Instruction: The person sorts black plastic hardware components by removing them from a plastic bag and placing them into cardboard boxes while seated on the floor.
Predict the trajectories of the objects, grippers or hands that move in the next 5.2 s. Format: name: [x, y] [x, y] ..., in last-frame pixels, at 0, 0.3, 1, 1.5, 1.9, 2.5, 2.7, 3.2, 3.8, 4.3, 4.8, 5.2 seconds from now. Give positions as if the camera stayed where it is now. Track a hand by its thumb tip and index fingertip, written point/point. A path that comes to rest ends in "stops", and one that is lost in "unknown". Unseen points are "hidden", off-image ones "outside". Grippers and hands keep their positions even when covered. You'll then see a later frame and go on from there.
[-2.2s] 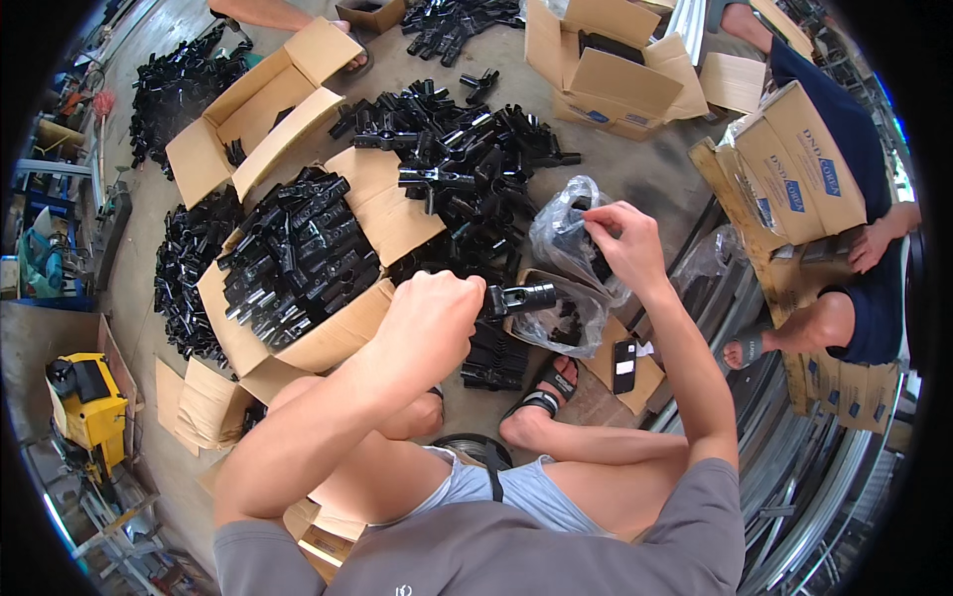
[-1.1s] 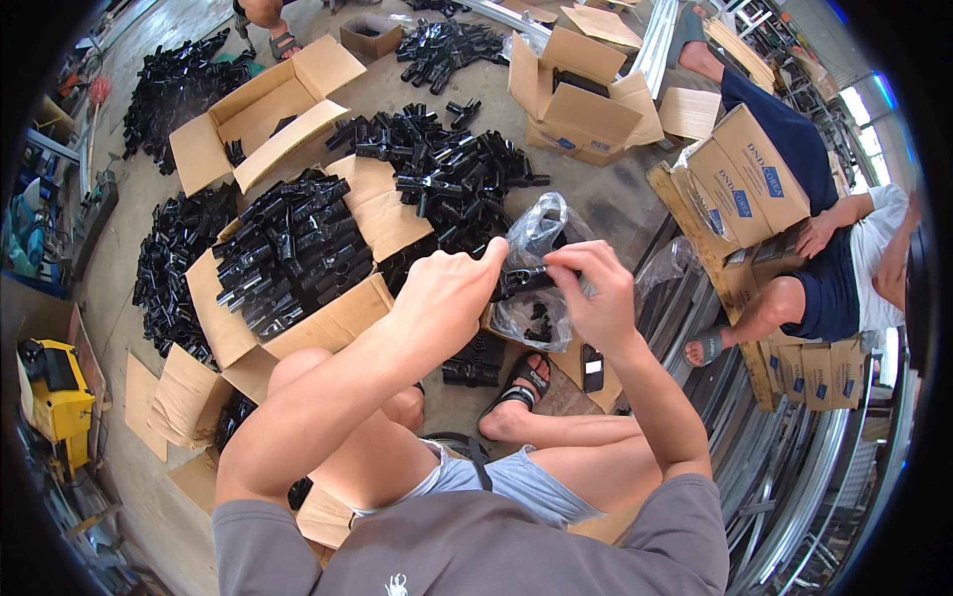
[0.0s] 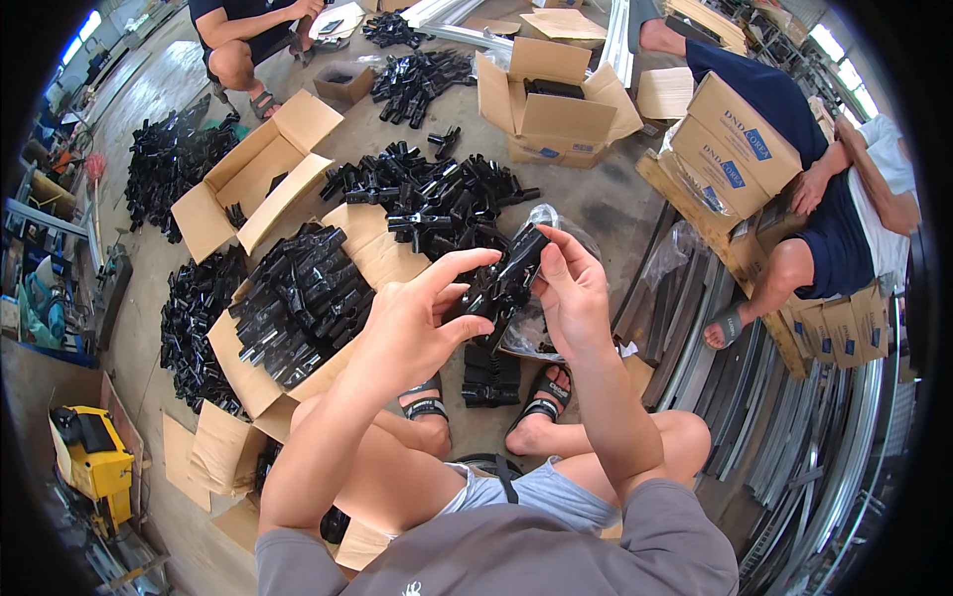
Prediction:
black metal pipe joint: [503, 280] [501, 285] [510, 283] [516, 286] [479, 239] [463, 216] [467, 218] [469, 216] [486, 238] [483, 240] [489, 242] [491, 244]
left hand: [485, 329]/[494, 259] [491, 332]/[490, 261] [507, 333]/[500, 266] [518, 335]/[506, 271] [473, 286]/[463, 217] [453, 260]/[434, 198] [459, 261]/[439, 198] [466, 262]/[441, 198] [488, 296]/[460, 212] [488, 298]/[465, 215] [494, 302]/[474, 220] [495, 302]/[476, 221]
right hand: [551, 248]/[533, 230] [550, 245]/[528, 236] [551, 243]/[526, 240] [542, 242]/[531, 239] [544, 313]/[549, 311] [549, 340]/[549, 341] [551, 339]/[550, 338] [547, 277]/[543, 279] [521, 218]/[523, 200] [518, 221]/[518, 203] [527, 215]/[523, 204] [522, 224]/[526, 216]

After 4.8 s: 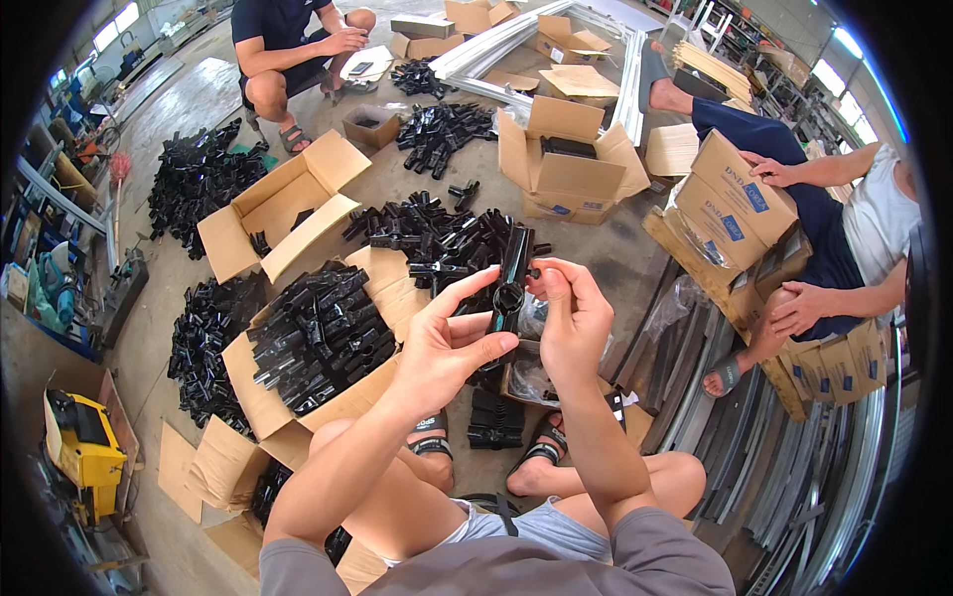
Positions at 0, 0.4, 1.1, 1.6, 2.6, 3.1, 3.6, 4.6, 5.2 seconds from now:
black metal pipe joint: [509, 291] [510, 293] [515, 302] [521, 311] [535, 322] [511, 312] [512, 316] [491, 325] [487, 324]
left hand: [511, 343]/[497, 271] [512, 343]/[498, 272] [515, 346]/[503, 283] [518, 356]/[511, 291] [527, 368]/[526, 310] [481, 343]/[500, 286] [486, 347]/[498, 291] [481, 349]/[481, 284] [478, 346]/[471, 290]
right hand: [542, 270]/[539, 260] [538, 277]/[542, 270] [540, 284]/[541, 285] [542, 289]/[543, 296] [560, 297]/[547, 330] [585, 322]/[588, 322] [579, 326]/[580, 327] [502, 336]/[490, 327] [499, 333]/[494, 318]

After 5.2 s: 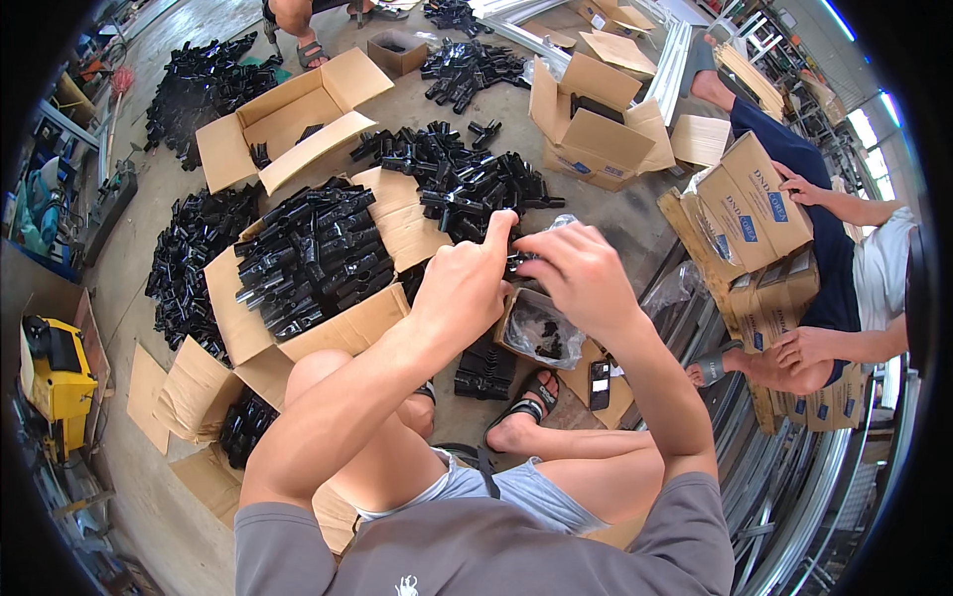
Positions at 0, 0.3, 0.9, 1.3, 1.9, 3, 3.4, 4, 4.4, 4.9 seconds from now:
black metal pipe joint: [514, 262] [544, 252] [557, 252] [552, 255] [554, 259] [539, 217] [539, 217] [537, 211] [548, 216] [550, 214]
small black nut: hidden hidden hidden hidden hidden hidden hidden [561, 272] [558, 251] [551, 251]
left hand: [498, 285]/[502, 223] [522, 278]/[512, 236] [534, 291]/[536, 241] [525, 285]/[529, 249] [526, 292]/[532, 260] [519, 257]/[517, 235] [524, 257]/[523, 238] [521, 256]/[515, 233] [532, 266]/[523, 234] [532, 265]/[525, 230]
right hand: [527, 274]/[525, 256] [576, 258]/[565, 225] [572, 256]/[561, 240] [571, 260]/[558, 244] [574, 266]/[559, 255] [547, 343]/[546, 343] [548, 350]/[548, 347] [562, 276]/[566, 272] [555, 262]/[566, 250] [553, 260]/[564, 246]

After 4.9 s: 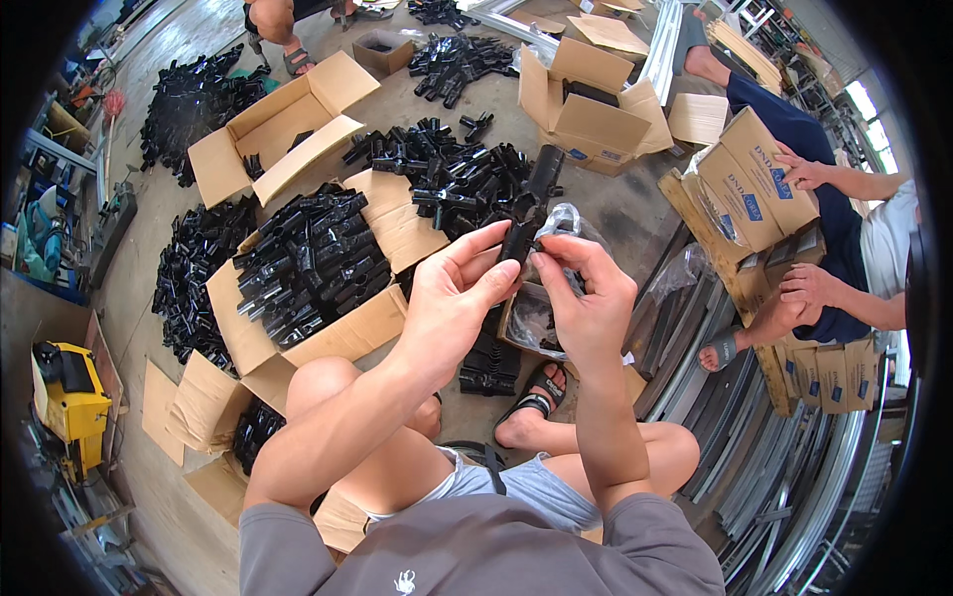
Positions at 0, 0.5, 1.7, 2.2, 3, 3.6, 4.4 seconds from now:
black metal pipe joint: [532, 207] [530, 209] [529, 212] [528, 215] [510, 203] [283, 467] hidden
left hand: [515, 263]/[508, 225] [518, 266]/[511, 224] [513, 266]/[507, 227] [512, 269]/[505, 231] [481, 256]/[477, 222] [279, 488]/[275, 471] [293, 458]/[289, 456]
right hand: [538, 256]/[548, 240] [536, 256]/[547, 243] [527, 247]/[539, 253] [525, 256]/[540, 251] [553, 236]/[540, 277] [554, 279]/[551, 300] [534, 311]/[541, 322]

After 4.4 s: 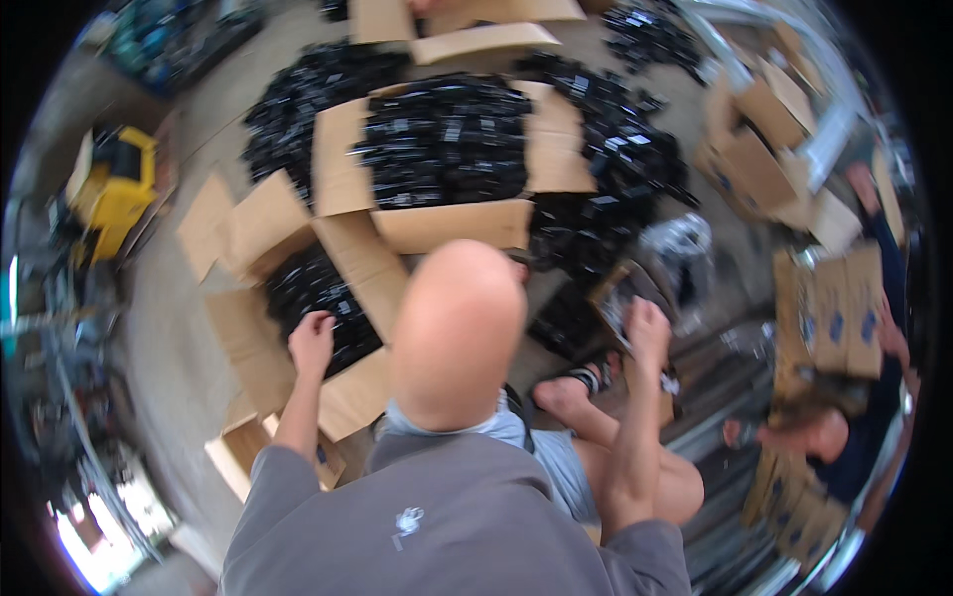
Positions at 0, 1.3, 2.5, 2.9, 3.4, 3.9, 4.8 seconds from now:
left hand: [331, 319]/[326, 314] [710, 256]/[715, 238] [690, 247]/[695, 229] [689, 244]/[695, 228] [681, 245]/[690, 225] [705, 287]/[697, 272] [706, 246]/[692, 269]
right hand: [640, 298]/[637, 312] [549, 338]/[551, 335] [560, 287]/[574, 284] [565, 304]/[572, 292] [602, 300]/[609, 292] [759, 251]/[760, 231] [722, 259]/[708, 250]

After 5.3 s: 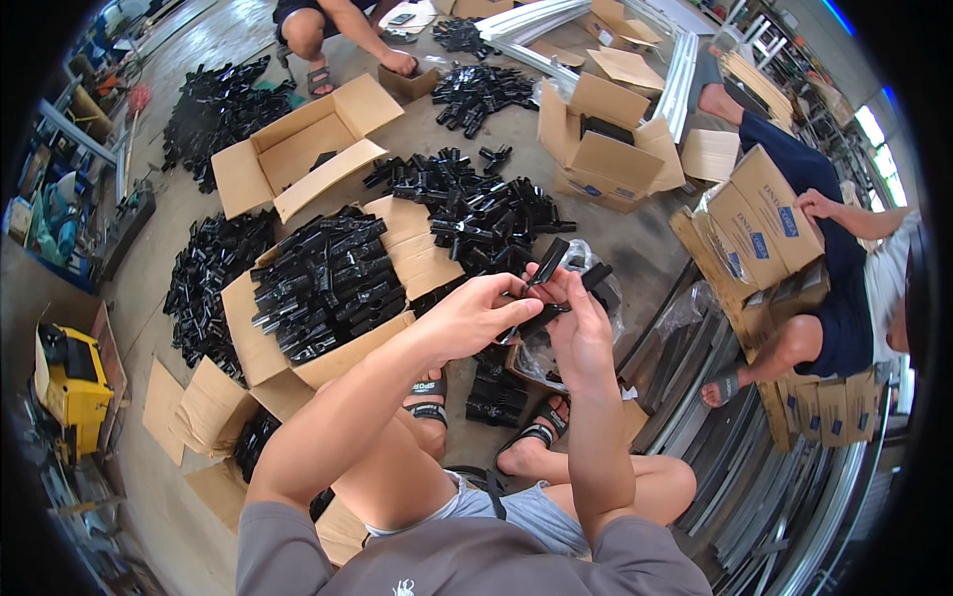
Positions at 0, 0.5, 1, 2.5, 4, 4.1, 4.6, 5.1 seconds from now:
black metal pipe joint: [554, 291] [567, 300] [566, 308] [543, 358] [531, 328] [526, 317] [525, 271] [530, 264]
left hand: [539, 301]/[535, 303] [553, 341]/[545, 315] [538, 355]/[537, 334] [512, 384]/[516, 351] [502, 361]/[522, 314] [506, 357]/[526, 302] [527, 321]/[510, 249] [533, 309]/[513, 244]
right hand: [577, 275]/[546, 264] [585, 288]/[546, 280] [575, 299]/[567, 273] [592, 305]/[591, 308] [569, 302]/[572, 297] [606, 266]/[605, 272] [561, 366]/[561, 365] [557, 369]/[556, 370]

